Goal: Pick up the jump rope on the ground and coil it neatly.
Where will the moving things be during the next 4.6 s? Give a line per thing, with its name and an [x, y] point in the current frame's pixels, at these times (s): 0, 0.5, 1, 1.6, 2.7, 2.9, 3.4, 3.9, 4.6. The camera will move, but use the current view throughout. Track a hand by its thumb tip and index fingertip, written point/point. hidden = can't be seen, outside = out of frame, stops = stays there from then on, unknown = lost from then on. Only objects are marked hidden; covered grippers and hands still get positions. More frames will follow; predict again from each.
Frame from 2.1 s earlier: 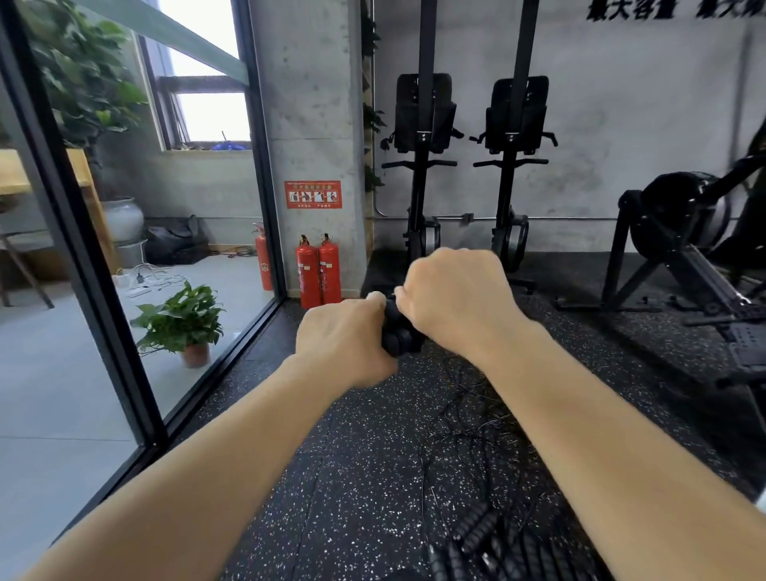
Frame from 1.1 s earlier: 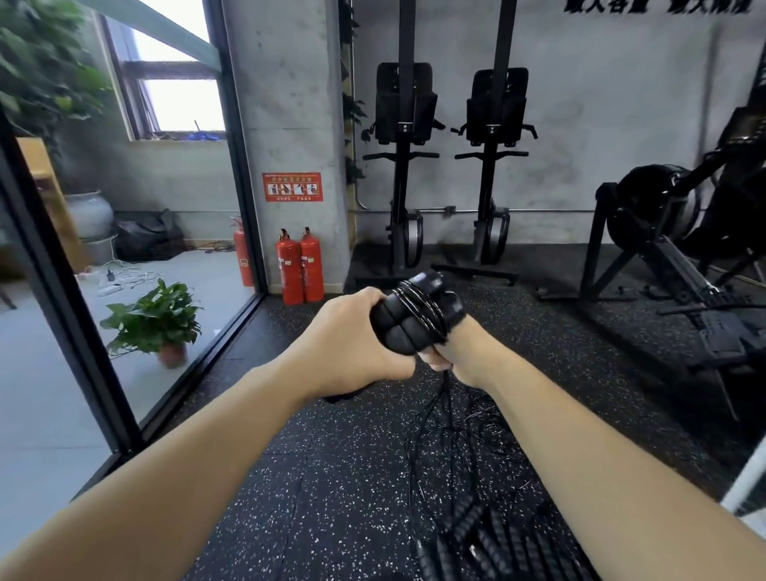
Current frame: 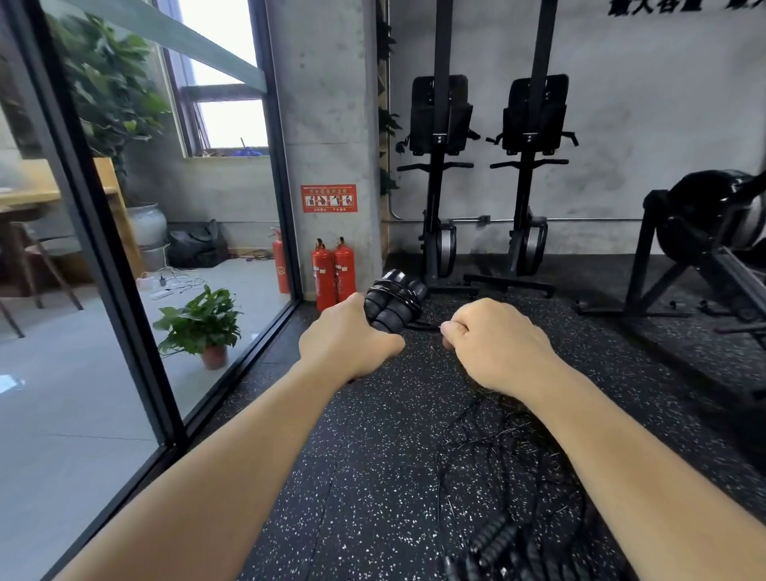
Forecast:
black jump rope: [388, 309] [424, 327] [444, 370] [461, 368] [372, 294] [365, 295] [402, 345] [421, 379] [398, 292]
left hand: [400, 339]/[373, 325] [410, 351]/[402, 326] [410, 392]/[422, 350] [424, 401]/[461, 357] [369, 333]/[359, 310] [361, 332]/[350, 311] [381, 356]/[376, 329] [395, 379]/[401, 364] [402, 342]/[399, 328]
right hand: [445, 316]/[453, 344] [413, 287]/[462, 297] [413, 288]/[465, 314] [438, 327]/[456, 355] [419, 356]/[411, 389] [416, 345]/[414, 375] [394, 304]/[413, 327] [413, 333]/[436, 345] [442, 338]/[440, 344]

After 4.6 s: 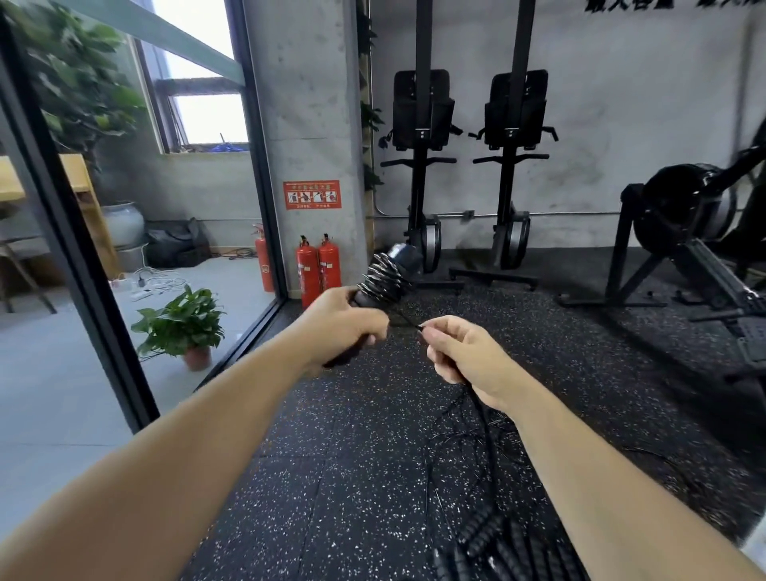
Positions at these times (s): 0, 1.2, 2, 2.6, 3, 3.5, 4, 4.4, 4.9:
black jump rope: [378, 287] [338, 290] [330, 270] [303, 275] [306, 263] [360, 272] [382, 294] [383, 297] [370, 282]
left hand: [382, 337]/[379, 324] [363, 311]/[357, 314] [338, 309]/[329, 291] [304, 306]/[292, 296] [304, 289]/[294, 275] [351, 310]/[347, 297] [381, 339]/[370, 326] [386, 338]/[367, 319] [386, 312]/[345, 298]
right hand: [423, 332]/[421, 339] [414, 341]/[417, 345] [406, 370]/[400, 371] [390, 346]/[393, 362] [396, 358]/[418, 394] [394, 322]/[386, 319] [377, 321]/[368, 333] [392, 321]/[391, 342] [388, 319]/[382, 350]

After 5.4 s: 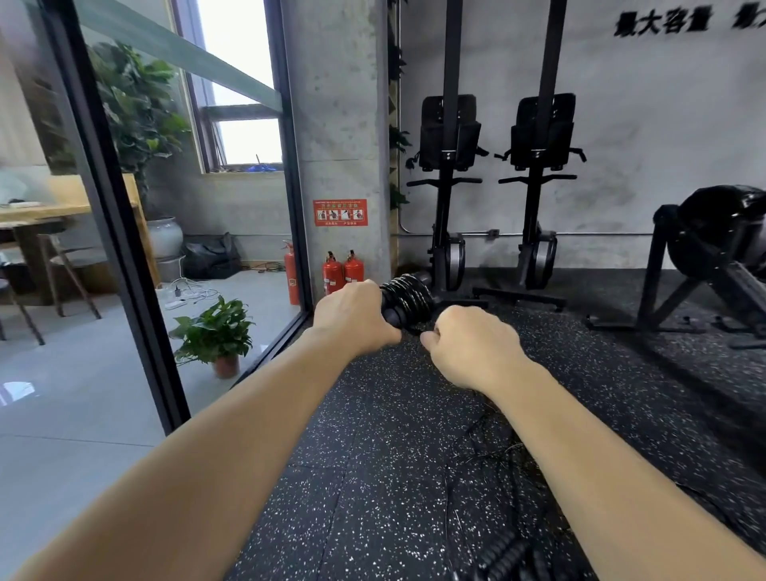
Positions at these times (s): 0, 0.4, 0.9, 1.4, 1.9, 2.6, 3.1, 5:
black jump rope: [405, 303] [445, 347] [474, 371] [496, 378] [496, 327] [435, 315] [466, 331] [507, 375]
left hand: [395, 326]/[372, 310] [433, 359]/[424, 317] [442, 378]/[439, 355] [464, 390]/[493, 335] [487, 364]/[481, 321] [424, 349]/[406, 334] [455, 360]/[434, 323] [474, 402]/[492, 330]
right hand: [423, 329]/[446, 346] [412, 276]/[455, 301] [428, 293]/[489, 312] [464, 318]/[494, 347] [478, 349]/[486, 371] [456, 364]/[461, 387] [465, 351]/[499, 374] unknown

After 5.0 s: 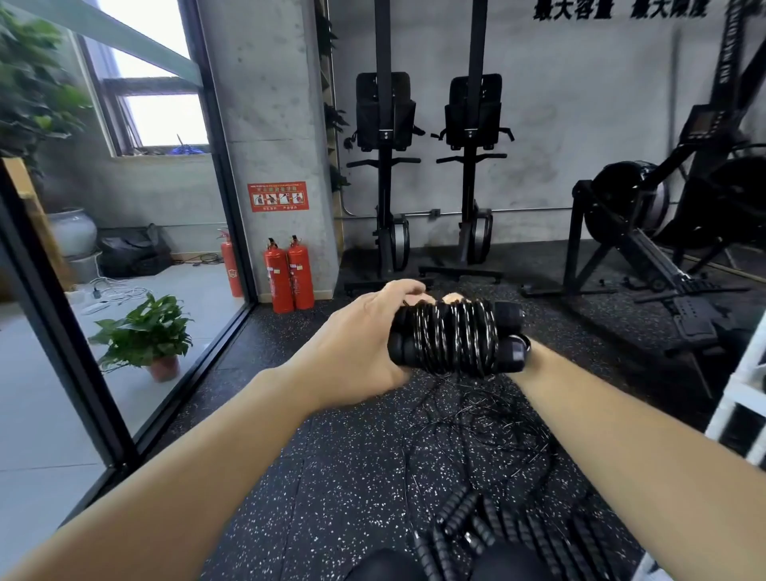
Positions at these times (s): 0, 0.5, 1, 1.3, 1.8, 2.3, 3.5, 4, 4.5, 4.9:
black jump rope: [443, 337] [383, 282] [389, 296] [390, 295] [396, 292] [389, 317] [365, 312] [360, 317] [353, 317] [349, 321]
left hand: [414, 366]/[427, 296] [381, 326]/[359, 311] [393, 345]/[370, 325] [385, 333]/[362, 315] [408, 361]/[374, 309] [384, 300]/[412, 334] [356, 292]/[373, 317] [367, 321]/[367, 353] [349, 329]/[362, 332] [355, 327]/[357, 315]

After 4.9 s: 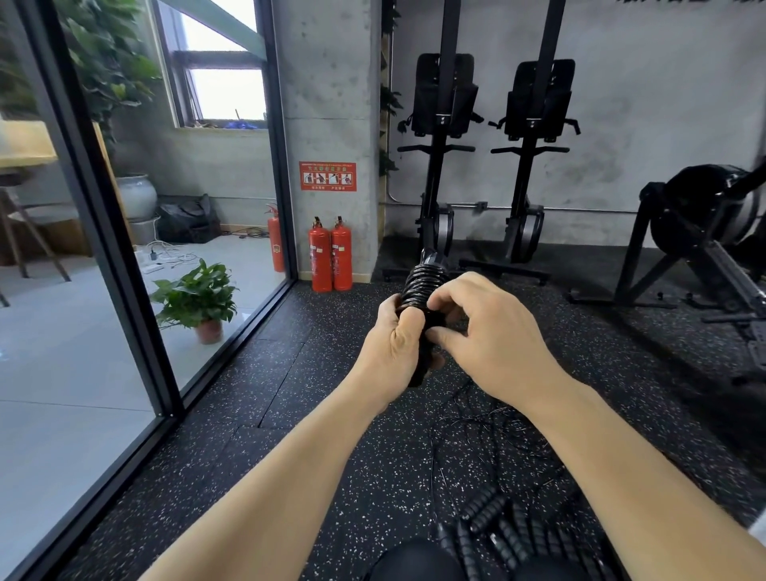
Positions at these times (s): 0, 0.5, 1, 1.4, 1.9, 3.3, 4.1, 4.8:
black jump rope: [421, 305] [429, 320] [425, 323] [423, 320] [428, 327] [443, 303] [495, 355] [682, 467]
left hand: [429, 312]/[424, 301] [427, 323]/[409, 294] [420, 322]/[407, 298] [412, 316]/[413, 300] [414, 314]/[420, 303] [434, 306]/[430, 282] [476, 362]/[488, 354] [674, 445]/[706, 472]
right hand: [426, 331]/[429, 307] [431, 348]/[425, 322] [435, 339]/[430, 323] [434, 333]/[424, 322] [436, 334]/[422, 322] [464, 278]/[475, 279] [500, 343]/[500, 351] [685, 458]/[691, 469]

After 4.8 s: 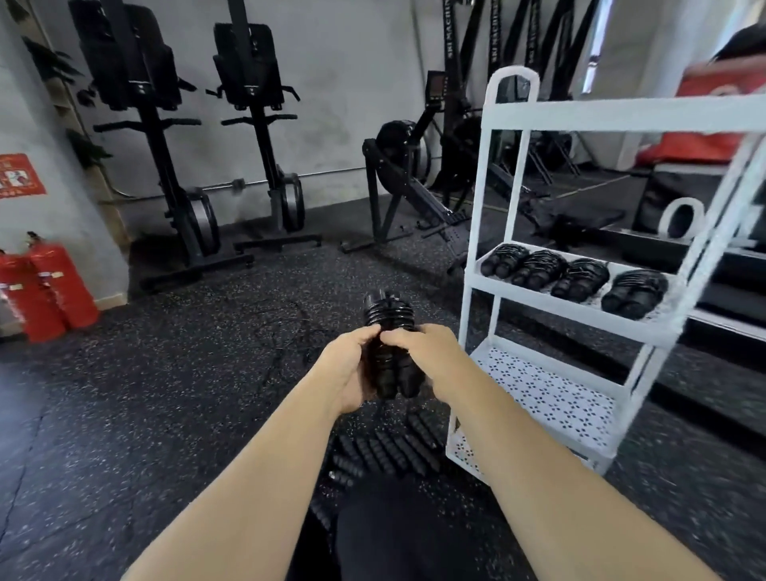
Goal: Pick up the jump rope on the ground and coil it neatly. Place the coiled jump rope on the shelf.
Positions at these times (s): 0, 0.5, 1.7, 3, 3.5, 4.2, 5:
black jump rope: [391, 343] [454, 348] [485, 364] [483, 368] [483, 368] hidden hidden
black jump rope: [323, 513] [323, 513] [323, 513] [323, 513] [323, 513] [313, 508] [269, 521]
left hand: [377, 330]/[399, 338] [444, 339]/[449, 340] [456, 373]/[469, 360] [295, 349]/[293, 347] [268, 412]/[264, 413] [326, 485]/[270, 504] [284, 515]/[264, 501]
right hand: [381, 335]/[390, 341] [443, 344]/[452, 347] [477, 354]/[492, 370] [310, 353]/[319, 340] [298, 397]/[296, 389] [319, 442]/[317, 429] [311, 450]/[309, 438]

